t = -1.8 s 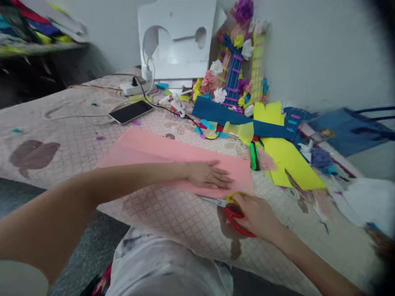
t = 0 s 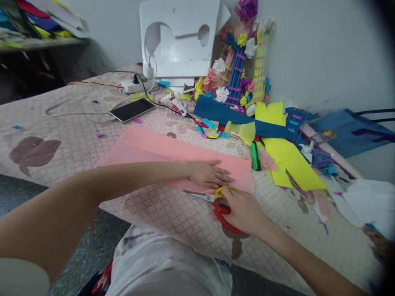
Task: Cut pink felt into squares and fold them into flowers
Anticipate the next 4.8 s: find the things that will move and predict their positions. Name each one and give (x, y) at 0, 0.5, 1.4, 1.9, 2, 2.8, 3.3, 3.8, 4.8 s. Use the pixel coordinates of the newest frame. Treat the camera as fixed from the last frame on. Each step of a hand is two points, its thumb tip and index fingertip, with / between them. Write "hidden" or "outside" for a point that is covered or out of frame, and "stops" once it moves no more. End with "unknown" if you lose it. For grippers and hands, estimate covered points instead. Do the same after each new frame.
scissors with red and yellow handles: (215, 199) (214, 199) (230, 213) (261, 200) (270, 197) (263, 214) (260, 226) (259, 226) (249, 218)
large layered pink felt sheet: (179, 160) (179, 160) (180, 166) (180, 168) (181, 167) (216, 179) (216, 179) (217, 179) (220, 176)
left hand: (216, 189)/(232, 192) (218, 188)/(236, 187) (222, 169)/(232, 160) (224, 159)/(223, 157) (226, 162)/(226, 161) (223, 175)/(227, 170) (226, 185)/(229, 177) (230, 181)/(226, 179) (218, 196)/(230, 202)
right hand: (220, 207)/(219, 198) (219, 207)/(220, 199) (233, 226)/(235, 215) (260, 210)/(264, 201) (268, 206)/(273, 200) (265, 223)/(265, 212) (265, 237)/(263, 225) (265, 235)/(264, 225) (256, 228)/(253, 218)

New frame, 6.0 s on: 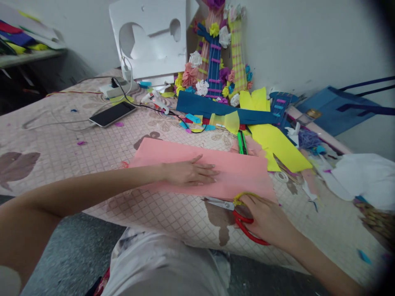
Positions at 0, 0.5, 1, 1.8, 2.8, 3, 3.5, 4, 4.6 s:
scissors with red and yellow handles: (234, 206) (231, 205) (229, 203) (227, 204) (219, 201) (220, 202) (215, 199) (214, 200) (210, 200)
left hand: (202, 185)/(219, 186) (201, 188)/(218, 185) (201, 187)/(217, 186) (200, 187)/(218, 186) (200, 187)/(217, 186) (201, 187)/(217, 186) (200, 188)/(216, 186) (201, 187)/(218, 185) (187, 181)/(203, 179)
right hand: (242, 215)/(239, 207) (236, 215)/(236, 204) (233, 213)/(234, 203) (229, 218)/(232, 203) (222, 216)/(225, 202) (224, 213)/(227, 201) (217, 216)/(220, 198) (218, 215)/(220, 200) (215, 210)/(216, 200)

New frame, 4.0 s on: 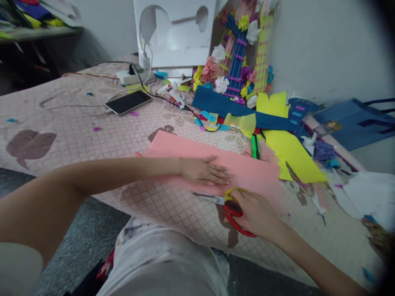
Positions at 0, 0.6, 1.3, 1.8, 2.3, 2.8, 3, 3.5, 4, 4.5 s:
scissors with red and yellow handles: (224, 201) (220, 201) (215, 199) (215, 198) (209, 198) (205, 195) (205, 196) (199, 194) (200, 194) (195, 192)
left hand: (214, 187)/(231, 187) (200, 180)/(216, 180) (199, 180)/(216, 180) (199, 179)/(215, 180) (199, 178)/(216, 180) (199, 179)/(216, 179) (199, 179)/(216, 180) (199, 178)/(215, 180) (197, 175)/(212, 177) (186, 175)/(203, 175)
right hand: (227, 217)/(231, 202) (225, 211)/(226, 201) (222, 206)/(222, 200) (220, 206)/(223, 200) (216, 207)/(217, 199) (213, 204)/(214, 197) (214, 205)/(213, 198) (208, 202)/(206, 193) (209, 201)/(208, 195) (201, 202)/(204, 194)

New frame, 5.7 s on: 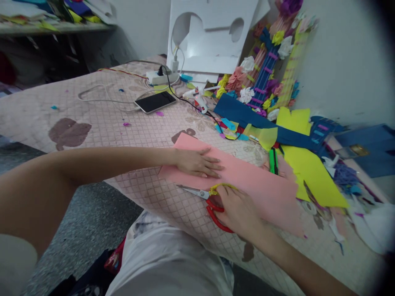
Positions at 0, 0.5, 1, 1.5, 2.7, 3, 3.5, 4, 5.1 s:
scissors with red and yellow handles: (209, 196) (205, 193) (203, 192) (201, 191) (191, 185) (189, 185) (213, 210) (267, 216) (241, 157)
left hand: (206, 178)/(222, 180) (207, 178)/(222, 182) (208, 177)/(223, 180) (207, 176)/(222, 180) (203, 175)/(220, 178) (203, 176)/(221, 179) (212, 173)/(227, 167) (214, 172)/(214, 172) (210, 159)/(208, 157)
right hand: (214, 205)/(218, 198) (212, 203)/(214, 196) (209, 201)/(211, 193) (210, 201)/(211, 192) (198, 195)/(203, 186) (195, 194)/(198, 186) (220, 215)/(220, 208) (268, 223)/(272, 216) (242, 162)/(247, 158)

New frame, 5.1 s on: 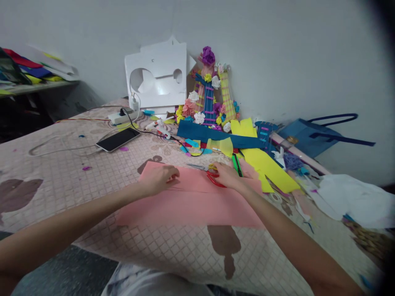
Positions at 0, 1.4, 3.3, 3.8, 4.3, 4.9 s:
scissors with red and yellow handles: (208, 170) (247, 133) hidden (269, 189) stops
large layered pink felt sheet: (191, 194) (236, 148) (242, 150) stops
narrow pink felt strip: hidden hidden (191, 188) (192, 183) (186, 180) (186, 182)
left hand: (177, 180)/(176, 179) (220, 146)/(218, 141) (166, 173)/(164, 170) (170, 161)/(169, 156) (187, 190)/(191, 193) (169, 182)/(170, 185)
right hand: (209, 175)/(213, 170) (248, 137)/(250, 133) unknown

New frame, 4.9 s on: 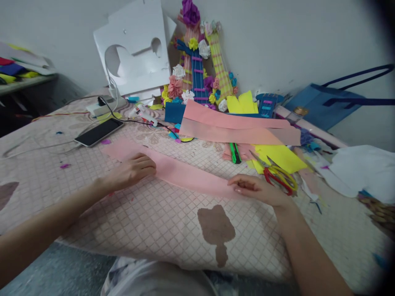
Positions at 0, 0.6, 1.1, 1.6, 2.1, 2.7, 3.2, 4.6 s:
narrow pink felt strip: (173, 171) (174, 175) (189, 164) (176, 150) (175, 149) (172, 145) stops
left hand: (152, 173)/(155, 176) (141, 156)/(144, 155) (167, 135)/(170, 134) (183, 194)/(191, 178) (181, 190)/(185, 190) (181, 187)/(176, 155) (183, 190)/(187, 189) (176, 169)/(179, 161)
right hand: (236, 189)/(228, 185) (236, 193)/(228, 196) (231, 206)/(223, 209) (222, 192)/(210, 185) (212, 187)/(205, 183) (203, 175)/(202, 167) (200, 176)/(199, 166) (201, 178)/(198, 168)

